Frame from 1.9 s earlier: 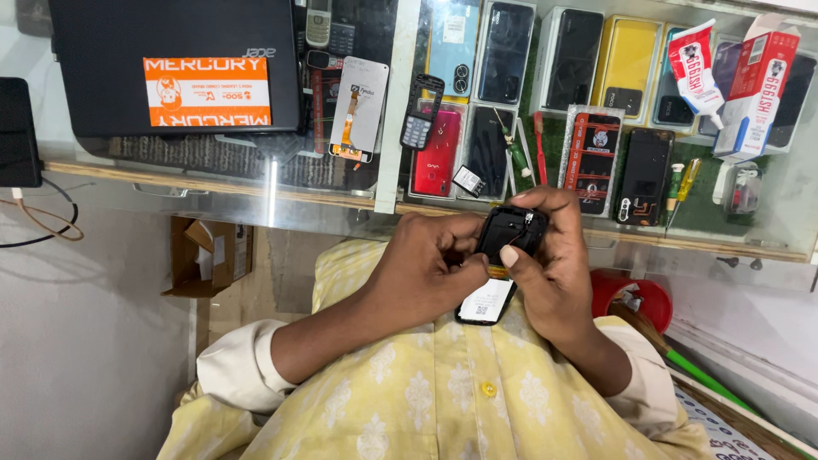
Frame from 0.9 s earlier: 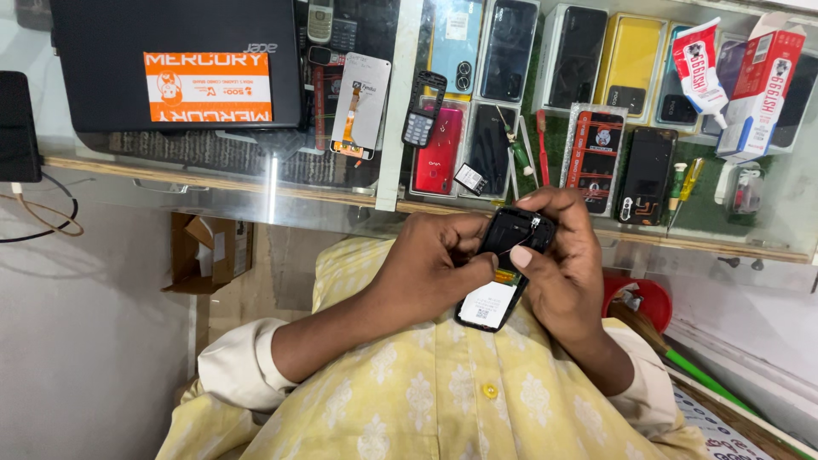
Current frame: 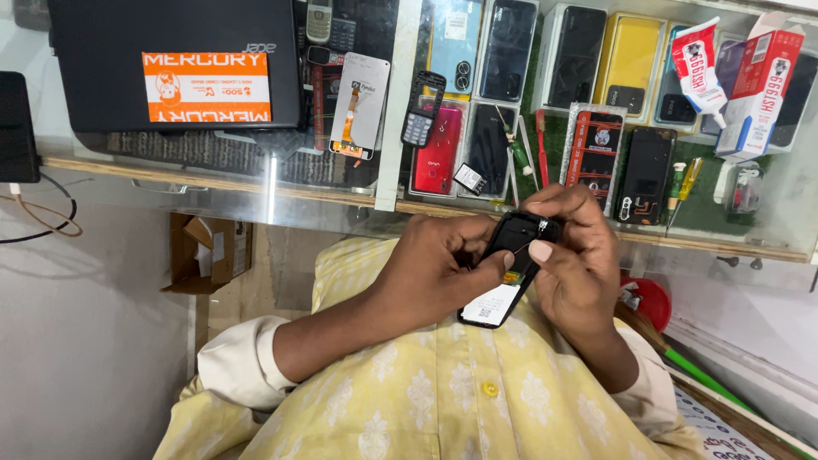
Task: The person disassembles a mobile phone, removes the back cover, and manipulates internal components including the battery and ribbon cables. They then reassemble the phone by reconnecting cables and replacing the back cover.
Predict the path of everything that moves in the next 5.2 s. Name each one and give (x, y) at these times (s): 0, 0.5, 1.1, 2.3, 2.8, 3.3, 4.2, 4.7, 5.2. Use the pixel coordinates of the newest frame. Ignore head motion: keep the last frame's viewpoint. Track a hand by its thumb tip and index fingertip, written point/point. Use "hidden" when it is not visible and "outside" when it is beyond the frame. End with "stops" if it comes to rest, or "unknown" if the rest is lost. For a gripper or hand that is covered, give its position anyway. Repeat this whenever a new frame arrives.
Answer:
black keypad phone body with exposed screen: (510, 268) (509, 269) (508, 272) (510, 279) (517, 266) (513, 259) (505, 257) (510, 250) (513, 252)
left hand: (506, 261)/(486, 268) (505, 263)/(497, 266) (506, 266)/(497, 271) (510, 277)/(507, 269) (512, 274)/(507, 266) (509, 267)/(506, 256) (500, 250)/(498, 246) (493, 255)/(511, 238) (489, 265)/(513, 249)
right hand: (536, 246)/(543, 214) (538, 249)/(544, 217) (536, 244)/(544, 223) (559, 249)/(553, 232) (553, 249)/(543, 225) (544, 238)/(537, 225) (530, 230)/(533, 202) (513, 238)/(523, 196) (511, 245)/(511, 210)

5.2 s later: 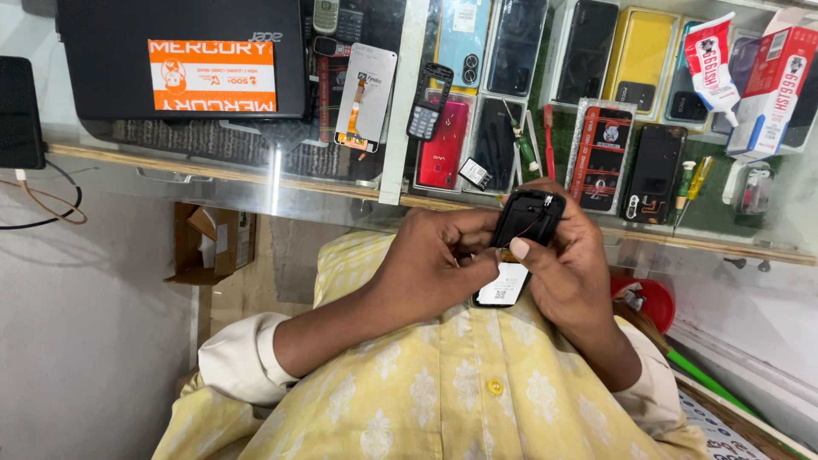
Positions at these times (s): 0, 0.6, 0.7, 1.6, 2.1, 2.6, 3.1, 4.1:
left hand: (493, 260)/(517, 245) (497, 256)/(515, 240) (497, 255)/(513, 243) (504, 260)/(523, 223) (506, 264)/(522, 235) (502, 266)/(520, 241) (503, 270)/(525, 237) (502, 270)/(524, 234)
right hand: (515, 240)/(516, 206) (517, 243)/(519, 207) (520, 243)/(522, 204) (518, 250)/(524, 208) (513, 251)/(523, 207) (507, 255)/(522, 214) (514, 258)/(526, 217) (514, 258)/(525, 214)

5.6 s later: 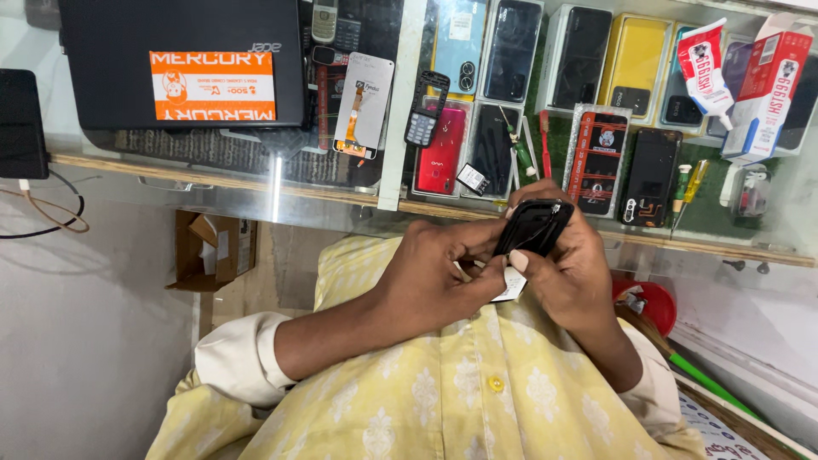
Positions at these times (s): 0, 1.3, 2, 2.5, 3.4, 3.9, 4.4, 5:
left hand: (502, 266)/(520, 236) (507, 270)/(519, 251) (500, 271)/(515, 253) (505, 278)/(512, 264) (504, 267)/(522, 231) (505, 272)/(520, 240) (508, 272)/(521, 251) (502, 276)/(520, 249)

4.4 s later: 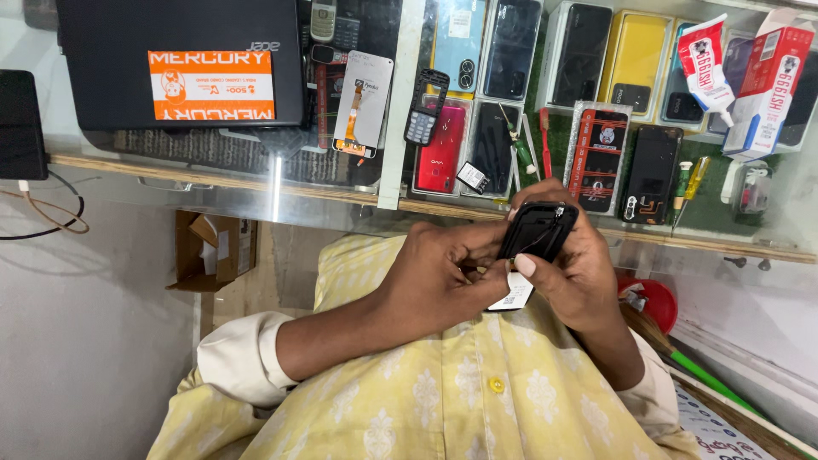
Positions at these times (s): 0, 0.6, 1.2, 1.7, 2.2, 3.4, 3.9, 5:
black keypad phone body with exposed screen: (528, 253) (524, 253) (525, 253) (508, 251) (511, 257) (514, 231) (498, 229) (497, 226)
left hand: (508, 270)/(522, 249) (503, 274)/(521, 247) (501, 262)/(520, 241) (485, 241)/(516, 196) (499, 245)/(517, 217) (512, 237)/(522, 224) (496, 221)/(508, 222) (496, 214)/(510, 223)
right hand: (517, 259)/(523, 216) (511, 256)/(518, 214) (520, 249)/(527, 204) (631, 418)/(691, 399) unknown

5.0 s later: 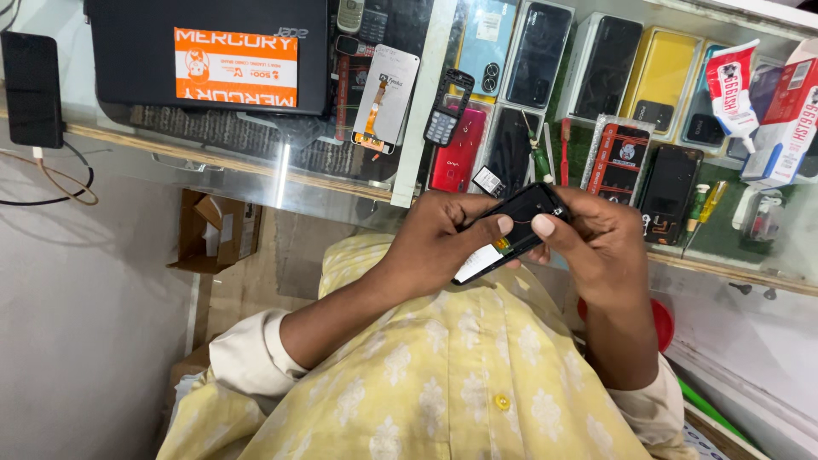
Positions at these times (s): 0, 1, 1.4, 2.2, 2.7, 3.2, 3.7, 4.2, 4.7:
black keypad phone body with exposed screen: (509, 234) (491, 235) (519, 216) (499, 223) (499, 219) (500, 221) (497, 215) (478, 189) (465, 168)
left hand: (510, 222)/(522, 232) (500, 195)/(527, 199) (440, 147)/(499, 186) (499, 224)/(509, 202) (504, 226)/(515, 205) (501, 229)/(512, 202) (494, 222)/(511, 200) (488, 220)/(488, 136) (477, 193)/(471, 123)
right hand: (543, 219)/(527, 207) (532, 200)/(516, 176) (567, 192)/(540, 170) (552, 213)/(550, 180) (561, 193)/(548, 168) (532, 123)/(549, 103) (573, 133)/(575, 124) (518, 165)/(513, 165) (754, 281)/(792, 250)

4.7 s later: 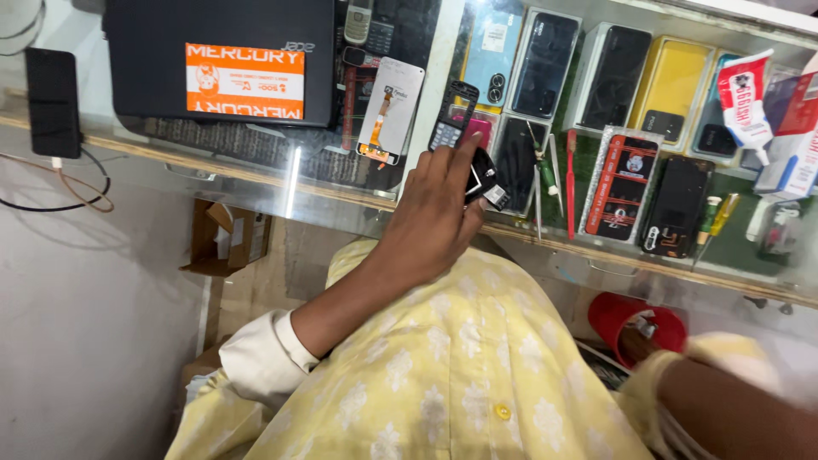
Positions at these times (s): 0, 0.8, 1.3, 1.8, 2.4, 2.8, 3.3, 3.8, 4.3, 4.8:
black keypad phone body with exposed screen: (468, 180) (458, 190) (455, 176) (455, 168) (473, 166) (482, 169) (486, 169) (470, 148) (489, 154) (501, 166)
small black phone battery with white label: (496, 195) (496, 195) (501, 192) (506, 178) (560, 180) (504, 179) (487, 182) (468, 171) hidden hidden
left hand: (480, 205)/(474, 136) (446, 164)/(499, 141) (432, 139)/(501, 122) (433, 131)/(500, 112) (456, 123)/(517, 113) (466, 127)/(529, 115) (464, 133)/(526, 122) (446, 111)/(504, 86) (493, 156)/(475, 78) (505, 194)/(488, 190)
right hand: (756, 308)/(795, 278) (675, 357)/(693, 334) (494, 199)/(503, 181) (503, 180)/(507, 168) (594, 166)/(576, 157) (498, 185)/(527, 156) (473, 193)/(492, 153) (455, 206)/(473, 163) (502, 181)/(510, 161) (522, 195)/(526, 174)

